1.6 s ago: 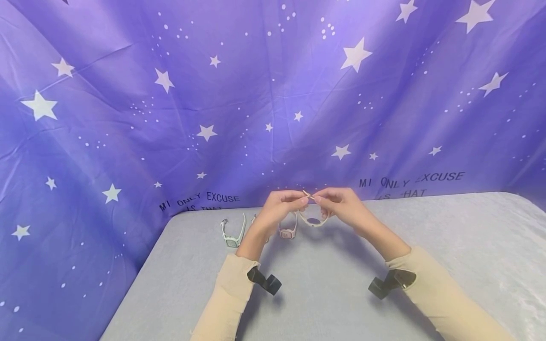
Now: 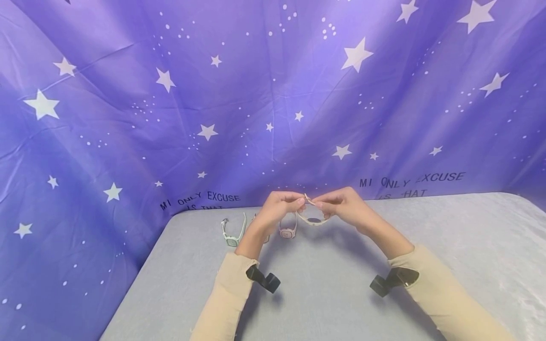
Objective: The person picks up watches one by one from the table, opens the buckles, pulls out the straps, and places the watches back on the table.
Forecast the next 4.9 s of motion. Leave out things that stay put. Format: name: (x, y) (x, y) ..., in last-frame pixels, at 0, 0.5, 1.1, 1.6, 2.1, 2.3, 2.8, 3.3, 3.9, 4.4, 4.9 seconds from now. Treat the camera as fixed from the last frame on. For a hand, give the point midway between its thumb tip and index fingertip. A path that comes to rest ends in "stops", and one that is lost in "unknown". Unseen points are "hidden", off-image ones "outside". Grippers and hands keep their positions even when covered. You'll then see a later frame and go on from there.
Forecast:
cream-white wristwatch: (313, 219) (314, 220) (316, 218) (312, 214) (313, 216) (313, 218) (315, 219) (315, 219) (316, 224) (315, 229) (316, 230)
right hand: (319, 205) (320, 206) (323, 202) (324, 196) (325, 195) (325, 193) (330, 188) (330, 189) (328, 196) (326, 202) (324, 207)

